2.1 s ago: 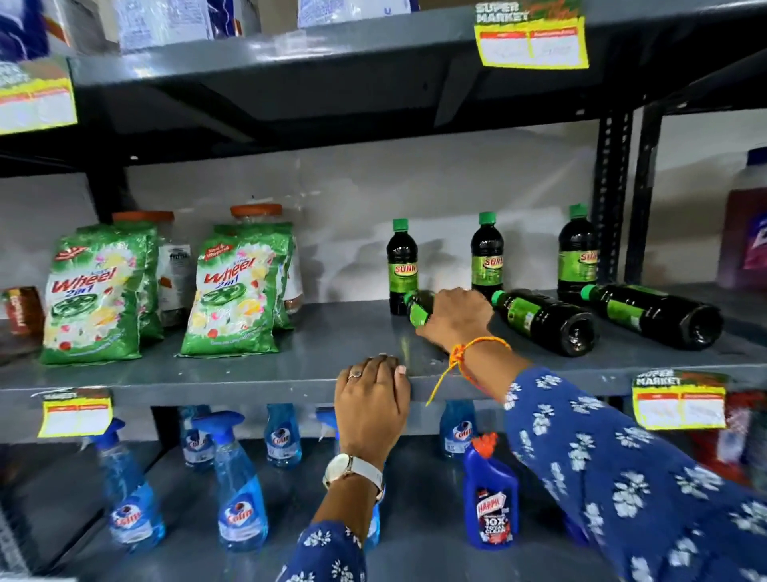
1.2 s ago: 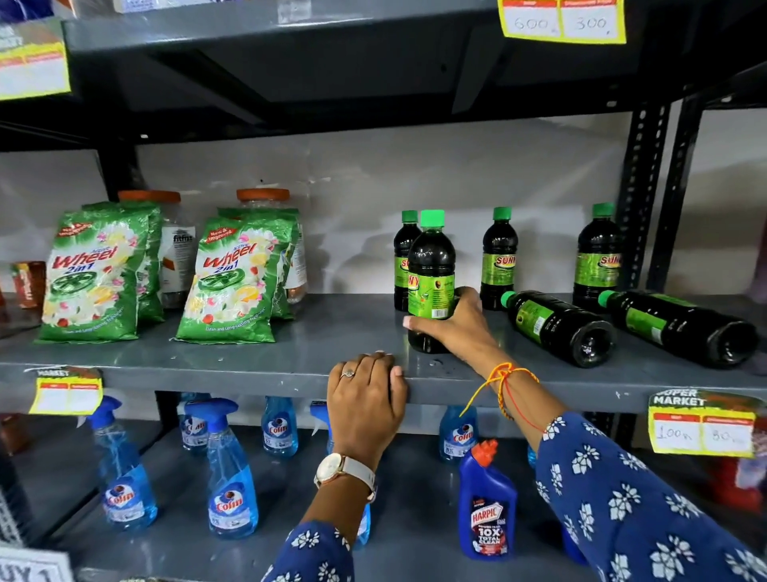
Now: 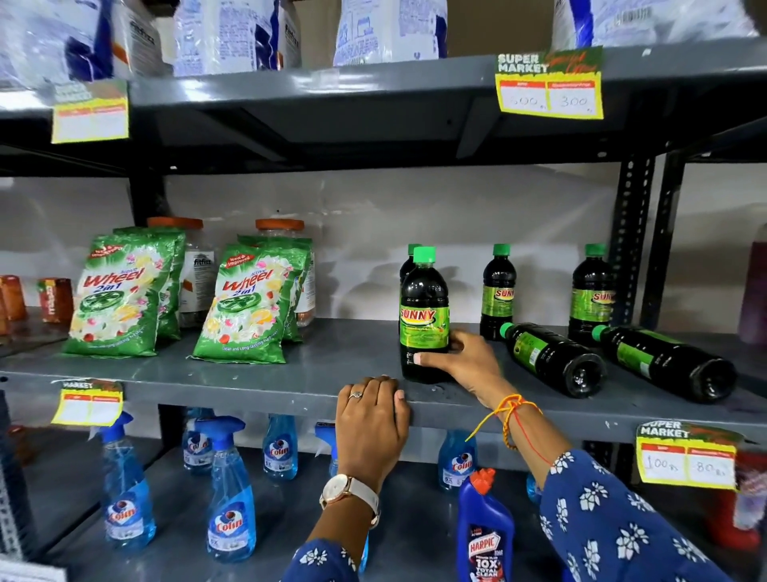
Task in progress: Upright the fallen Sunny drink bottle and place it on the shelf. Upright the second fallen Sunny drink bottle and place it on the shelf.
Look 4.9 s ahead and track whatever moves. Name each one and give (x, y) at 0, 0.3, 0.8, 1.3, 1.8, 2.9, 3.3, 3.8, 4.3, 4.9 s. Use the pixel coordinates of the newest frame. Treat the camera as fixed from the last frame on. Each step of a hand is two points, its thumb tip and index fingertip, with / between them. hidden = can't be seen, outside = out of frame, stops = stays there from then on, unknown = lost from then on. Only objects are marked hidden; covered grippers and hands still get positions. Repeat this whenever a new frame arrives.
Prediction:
dark Sunny bottle with green cap: (552, 358) (552, 358) (552, 358) (553, 350) (534, 338) (529, 317) (529, 317) (530, 317) (548, 330) (555, 331)
left hand: (397, 392)/(394, 397) (397, 392)/(394, 400) (397, 394)/(393, 394) (525, 390)/(515, 395) (519, 392)/(511, 408) (520, 394)/(508, 398) (519, 395)/(509, 397) (521, 398)/(505, 404) (523, 408)/(504, 416) (532, 403)/(510, 409)
right hand: (414, 359)/(425, 339) (415, 366)/(424, 346) (418, 369)/(424, 346) (535, 344)/(540, 331) (531, 354)/(551, 336) (514, 355)/(548, 327) (517, 353)/(537, 328) (514, 358)/(532, 335) (531, 374)/(540, 355) (561, 357)/(572, 343)

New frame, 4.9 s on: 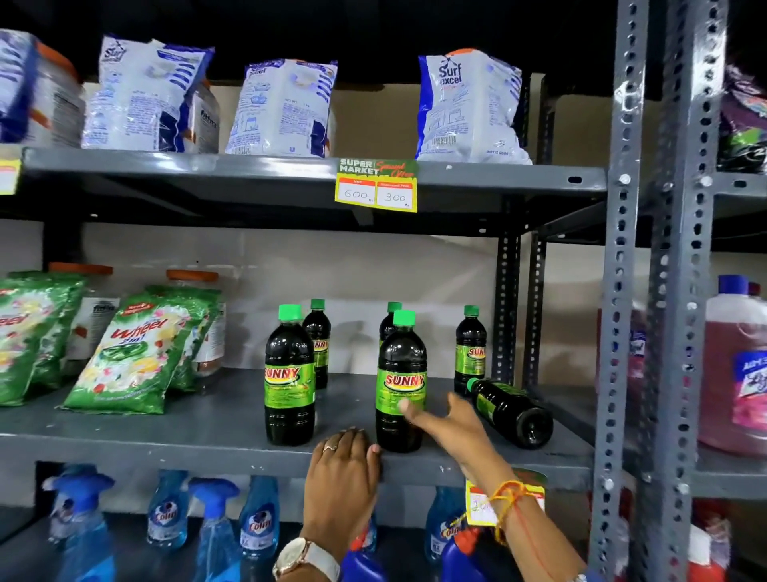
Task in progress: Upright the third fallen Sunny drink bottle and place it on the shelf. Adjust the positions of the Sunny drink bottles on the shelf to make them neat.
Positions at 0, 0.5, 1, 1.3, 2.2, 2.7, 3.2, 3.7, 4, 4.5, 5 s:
dark Sunny bottle with green cap: (509, 412) (515, 410) (494, 374) (492, 373) (490, 372) (491, 373) (497, 380) (506, 386) stops
left hand: (371, 450)/(362, 457) (478, 444)/(469, 471) (473, 447)/(472, 469) (471, 447)/(471, 468) (471, 457)/(469, 466) (472, 459)/(470, 465) (470, 458)/(469, 469) (470, 455)/(468, 468) (403, 437)/(397, 405) (319, 417)/(264, 408) (320, 419)/(267, 413)
right hand: (398, 406)/(426, 393) (505, 400)/(509, 395) (475, 387)/(488, 382) (470, 402)/(488, 387) (477, 402)/(494, 383) (472, 397)/(504, 384) (480, 416)/(496, 401) (490, 423)/(504, 402) (486, 416)/(513, 382) (371, 442)/(401, 407) (371, 441)/(403, 406)

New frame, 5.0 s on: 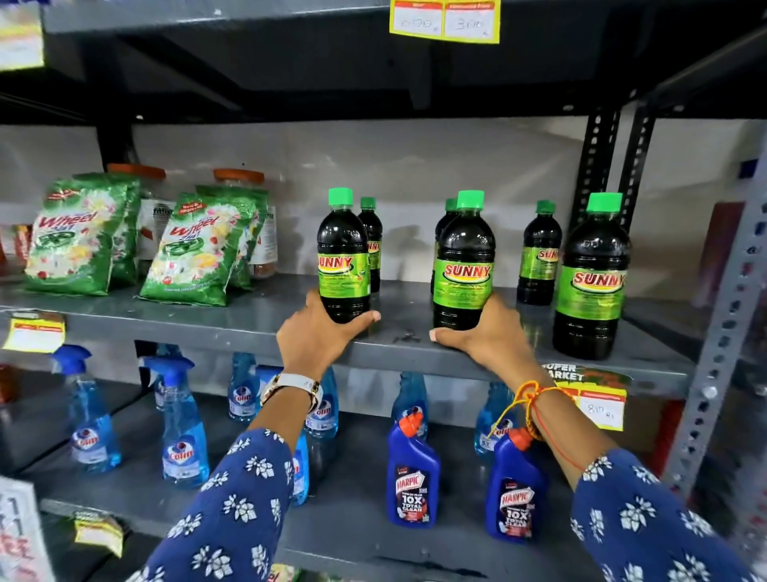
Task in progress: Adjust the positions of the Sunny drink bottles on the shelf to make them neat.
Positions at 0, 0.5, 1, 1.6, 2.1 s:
left hand: (375, 311)/(322, 305) (379, 311)/(321, 305) (434, 295)/(357, 259) (493, 324)/(431, 309) (490, 322)/(429, 309)
right hand: (429, 335)/(463, 304) (428, 331)/(469, 304) (598, 282)/(653, 264) (550, 335)/(574, 309) (551, 338)/(577, 308)

